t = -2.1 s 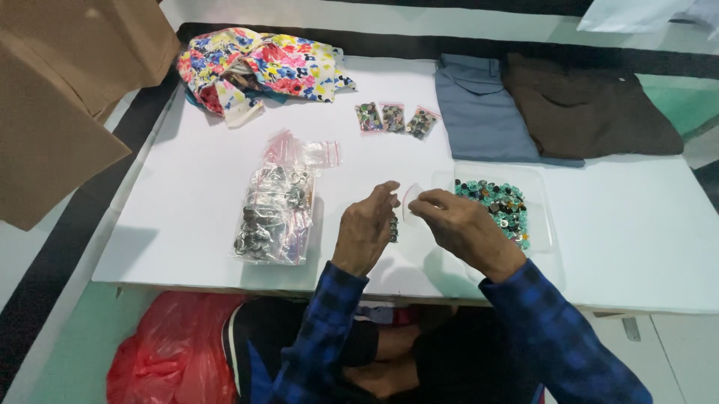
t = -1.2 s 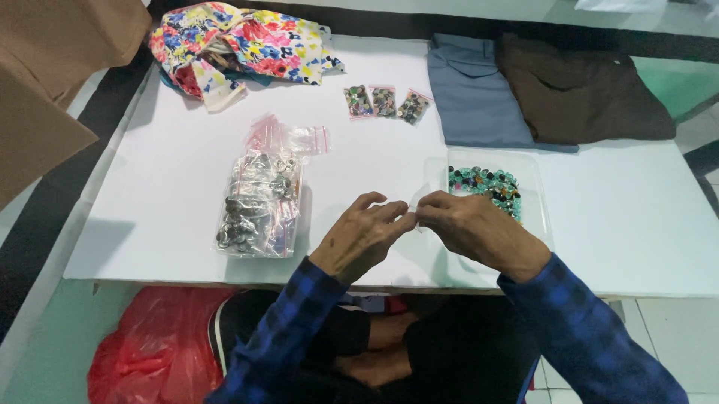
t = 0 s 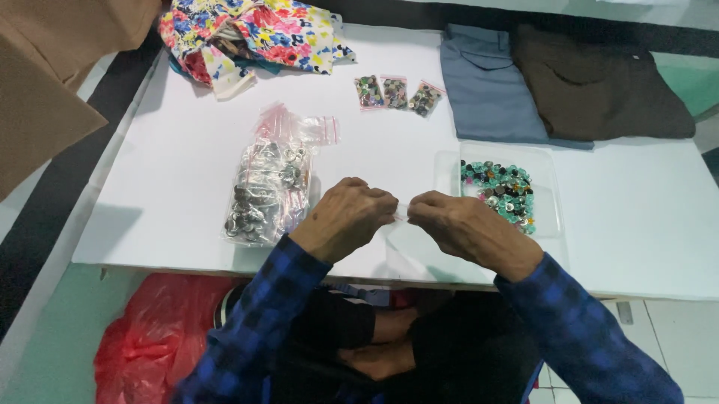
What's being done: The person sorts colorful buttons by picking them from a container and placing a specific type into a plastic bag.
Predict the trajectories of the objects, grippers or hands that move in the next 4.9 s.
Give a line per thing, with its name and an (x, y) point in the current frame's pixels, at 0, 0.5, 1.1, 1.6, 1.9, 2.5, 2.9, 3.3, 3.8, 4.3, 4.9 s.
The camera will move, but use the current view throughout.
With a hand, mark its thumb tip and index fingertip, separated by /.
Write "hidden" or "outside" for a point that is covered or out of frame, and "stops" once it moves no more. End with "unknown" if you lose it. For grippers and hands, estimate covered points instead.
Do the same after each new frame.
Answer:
small clear zip bag: (401, 215) (359, 209) (364, 205) (369, 198) (371, 200) (344, 190) (354, 196) (361, 199) (363, 202) (352, 197) (358, 201)
small bunch of dark buttons: hidden (390, 201) (392, 205) (398, 185) (381, 182) hidden hidden hidden hidden hidden hidden
small bunch of dark buttons: hidden (392, 218) (392, 218) (392, 218) (392, 218) (392, 218) (392, 216) (389, 216) (368, 186) hidden hidden
left hand: (393, 220)/(390, 212) (348, 194)/(351, 188) (354, 199)/(354, 190) (358, 196)/(358, 184) (367, 196)/(367, 182) (337, 188)/(341, 172) (346, 195)/(348, 183) (350, 197)/(350, 190) (360, 201)/(357, 194) (341, 197)/(340, 187) (346, 200)/(346, 190)
right hand: (416, 220)/(413, 222) (399, 197)/(384, 180) (402, 201)/(390, 204) (403, 190)/(393, 180) (387, 185)/(376, 177) (399, 209)/(394, 198) (392, 222)/(390, 211) (392, 226)/(387, 223) (374, 191)/(364, 180) (392, 211)/(381, 203) (391, 200)/(385, 193)

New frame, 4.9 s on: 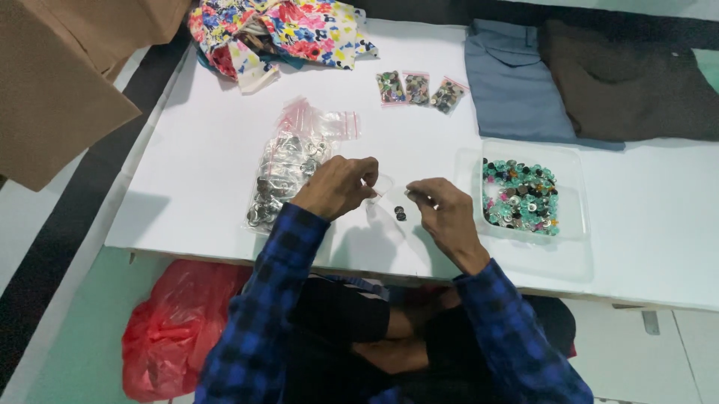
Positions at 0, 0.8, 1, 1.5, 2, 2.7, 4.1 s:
pair of dark buttons: (400, 213) (400, 213) (400, 213) (400, 212) (385, 176) hidden hidden
left hand: (369, 194)/(369, 184) (379, 196)/(382, 180) (374, 193)/(374, 181) (364, 192)/(365, 180) (379, 194)/(378, 182) (389, 191)/(384, 180) (396, 191)/(387, 188)
right hand: (413, 195)/(408, 189) (392, 185)/(387, 171) (406, 180)/(402, 170) (399, 214)/(398, 207) (390, 180)/(383, 173) (395, 194)/(404, 160) (406, 188)/(399, 185)

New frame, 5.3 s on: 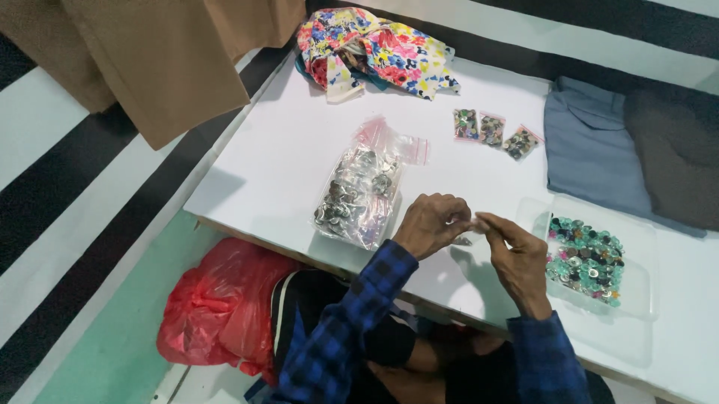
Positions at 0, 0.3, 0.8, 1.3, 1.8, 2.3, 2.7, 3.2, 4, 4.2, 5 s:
small clear zip bag: (467, 233) (467, 234) (470, 243) (427, 210) (371, 202) (363, 200) stops
left hand: (470, 225)/(465, 221) (469, 229)/(465, 216) (474, 233)/(469, 226) (425, 202)/(416, 189) (351, 197)/(339, 169) (346, 194)/(347, 176) (346, 191)/(342, 171) (335, 192)/(328, 173) (593, 240)/(604, 236) (572, 245)/(589, 241) (593, 238)/(612, 210)
right hand: (482, 224)/(479, 212) (483, 222)/(478, 215) (479, 226)/(478, 216) (438, 225)/(441, 209) (389, 202)/(399, 182) (360, 218)/(372, 184) (364, 219)/(377, 182) (378, 221)/(391, 185) (621, 247)/(609, 237) (615, 253)/(612, 242) (617, 266)/(598, 268)

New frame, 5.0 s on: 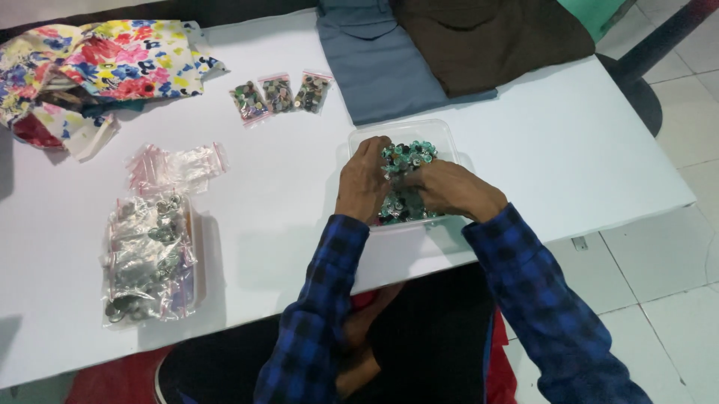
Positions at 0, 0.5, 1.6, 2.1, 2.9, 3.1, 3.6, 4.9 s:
dark round button: hidden hidden hidden hidden (385, 167) (342, 174) (272, 232) (279, 225)
dark round button: hidden hidden (392, 156) (393, 160) (390, 168) (349, 174) (281, 230) (287, 224)
left hand: (387, 174)/(386, 138) (372, 170)/(386, 137) (392, 173)/(393, 150) (390, 170)/(389, 158) (385, 166)/(388, 161) (344, 176)/(337, 175) (269, 235)/(268, 231) (280, 231)/(276, 227)
right hand: (416, 190)/(408, 197) (399, 182)/(384, 173) (395, 158)/(390, 159) (398, 158)/(388, 155) (389, 174)/(385, 150) (350, 187)/(348, 164) (283, 228)/(281, 220) (290, 227)/(285, 215)

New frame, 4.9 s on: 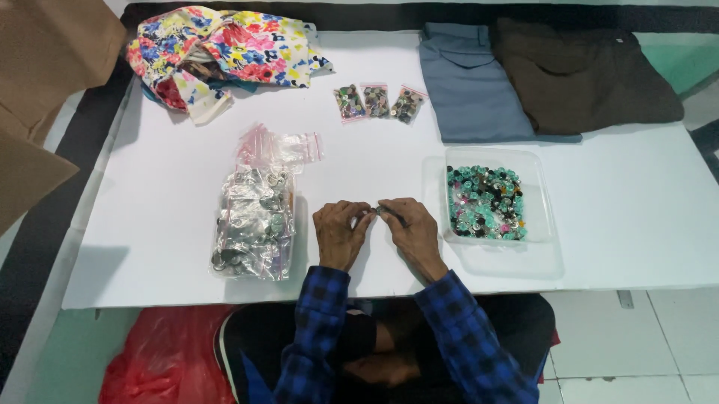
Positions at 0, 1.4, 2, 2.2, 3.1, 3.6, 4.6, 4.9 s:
left hand: (372, 215)/(369, 210) (461, 183)/(471, 177) (458, 180)/(471, 170) (456, 178)/(471, 167) (477, 191)/(476, 186) (473, 190)/(469, 188) stops
right hand: (383, 213)/(379, 202) (488, 198)/(480, 187) (480, 191)/(475, 184) (473, 190)/(473, 183) (490, 187)/(487, 180) (491, 194)/(489, 187) (484, 196)/(486, 191) (484, 185)/(479, 184)

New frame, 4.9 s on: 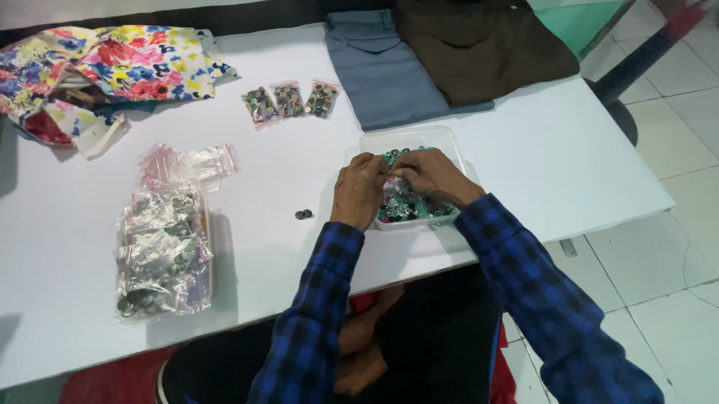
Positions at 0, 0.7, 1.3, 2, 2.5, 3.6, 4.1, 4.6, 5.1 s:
dark round button: hidden hidden hidden (389, 157) (297, 209) (291, 225) stops
dark round button: hidden hidden (395, 169) (397, 157) (341, 185) (303, 223) stops
left hand: (384, 177)/(384, 174) (386, 176)/(385, 174) (385, 176)/(385, 173) (384, 169)/(390, 167) (297, 215)/(293, 212) (292, 227)/(292, 225) (293, 231)/(290, 224) (291, 232)/(285, 223) (297, 236)/(284, 222)
right hand: (396, 172)/(392, 171) (396, 177)/(389, 180) (397, 166)/(389, 171) (400, 157)/(390, 147) (346, 187)/(336, 179) (303, 229)/(304, 217) (320, 219)/(312, 211) stops

